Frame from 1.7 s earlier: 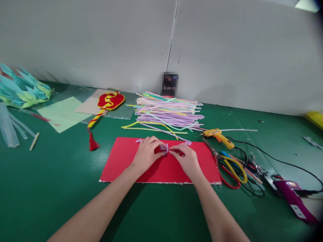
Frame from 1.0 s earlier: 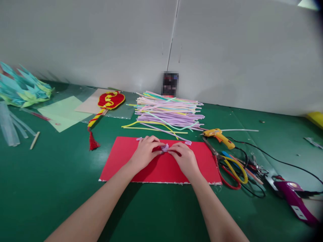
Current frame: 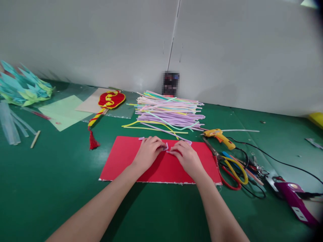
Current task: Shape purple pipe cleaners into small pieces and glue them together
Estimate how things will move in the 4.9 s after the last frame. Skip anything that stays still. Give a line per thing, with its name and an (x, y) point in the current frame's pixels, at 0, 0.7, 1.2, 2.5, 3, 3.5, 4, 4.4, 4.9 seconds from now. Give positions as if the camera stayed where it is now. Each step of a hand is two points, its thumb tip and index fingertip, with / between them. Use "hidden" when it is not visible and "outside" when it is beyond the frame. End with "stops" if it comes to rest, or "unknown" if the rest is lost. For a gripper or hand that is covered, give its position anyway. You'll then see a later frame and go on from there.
short bent purple pipe cleaner piece: (168, 152) (167, 154) hidden (175, 159) (175, 159) hidden hidden hidden hidden

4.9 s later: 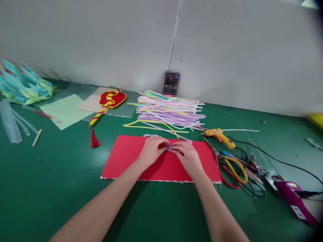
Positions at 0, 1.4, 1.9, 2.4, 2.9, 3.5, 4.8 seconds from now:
short bent purple pipe cleaner piece: hidden (175, 149) (175, 149) (177, 149) (176, 154) (171, 157) (170, 151)
left hand: (167, 148)/(171, 146) (166, 147)/(170, 144) (165, 145)/(170, 143) (164, 142)/(168, 141) (162, 140)/(166, 140) (165, 144)/(168, 145) (168, 148)/(169, 147)
right hand: (174, 149)/(169, 149) (173, 150)/(172, 147) (173, 150)/(172, 148) (184, 147)/(178, 146) (181, 153)/(178, 156) (175, 155)/(171, 158) (173, 151)/(170, 151)

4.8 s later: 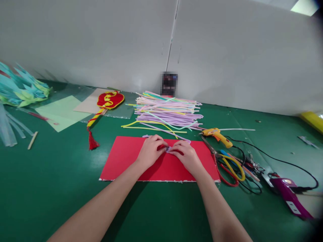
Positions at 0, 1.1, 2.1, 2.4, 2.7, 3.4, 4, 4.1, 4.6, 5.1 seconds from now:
long bent purple pipe cleaner: (148, 136) (148, 136) (151, 137) (175, 148) (180, 153) (177, 153) (180, 152) (182, 149) (187, 145) (181, 149)
left hand: (166, 148)/(168, 147) (167, 146)/(166, 145) (151, 140)/(151, 142) (171, 154)/(173, 155) (174, 156)/(176, 155) (167, 146)/(171, 144) (163, 145)/(166, 147) (163, 145)/(166, 147) (170, 151)/(174, 154) (173, 154)/(175, 154)
right hand: (172, 151)/(169, 151) (173, 147)/(172, 147) (183, 143)/(180, 143) (181, 143)/(172, 149) (182, 146)/(182, 150) (179, 147)/(179, 151) (184, 143)/(184, 145) (188, 141)/(187, 142) (194, 138)/(195, 140) (183, 142)/(184, 144)

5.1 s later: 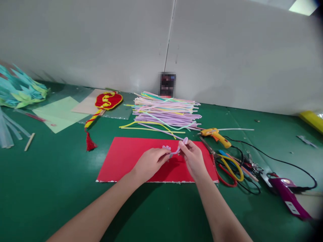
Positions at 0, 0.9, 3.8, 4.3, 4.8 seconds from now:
red and yellow handled scissors: (222, 163) (222, 163) (181, 177) (181, 176) (185, 177)
long bent purple pipe cleaner: (179, 150) (170, 137) (174, 141) (175, 145) (175, 140)
left hand: (170, 155)/(172, 155) (160, 144)/(163, 145) (160, 144)/(159, 146) (163, 147)/(162, 150) (165, 150)/(164, 153)
right hand: (181, 143)/(181, 145) (178, 146)/(178, 143) (173, 176)/(182, 186) (174, 173)/(182, 186) (178, 173)/(189, 190)

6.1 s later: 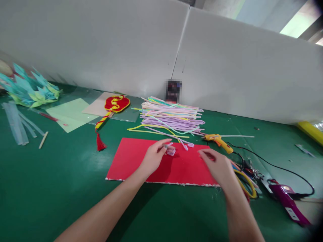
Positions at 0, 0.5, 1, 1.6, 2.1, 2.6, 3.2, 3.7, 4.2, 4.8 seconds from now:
short purple pipe cleaner snippet: (169, 145) (167, 140) (168, 144) (177, 150) (179, 153) (178, 155) (175, 154) stops
left hand: (167, 147)/(172, 140) (167, 145)/(167, 137) (170, 145)/(168, 146) (174, 152)/(174, 153) (177, 157)/(177, 157) (179, 161)/(178, 163) (173, 159)/(173, 160) (168, 155)/(169, 154) (173, 158)/(173, 150) (171, 157)/(172, 151)
right hand: (201, 152)/(199, 153) (171, 153)/(165, 151) (177, 150)/(174, 149) (182, 146)/(180, 148) (181, 146)/(179, 151) (179, 149)/(178, 154) (176, 152)/(177, 153) (178, 152)/(177, 151) (179, 152)/(176, 151) (194, 148)/(191, 147)

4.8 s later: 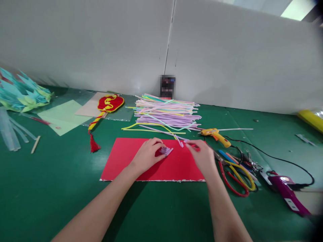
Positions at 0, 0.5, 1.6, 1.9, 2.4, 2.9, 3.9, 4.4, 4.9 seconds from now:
red and yellow handled scissors: (229, 170) (232, 171) (236, 173) stops
left hand: (166, 155)/(167, 148) (167, 155)/(167, 145) (164, 142)/(164, 143) (164, 143)/(164, 144) (165, 145)/(164, 145) (164, 142)/(164, 144) (165, 142)/(164, 144) (165, 144)/(164, 145) (164, 146)/(163, 146)
right hand: (189, 144)/(186, 143) (218, 158)/(218, 153) (170, 153)/(166, 150) stops

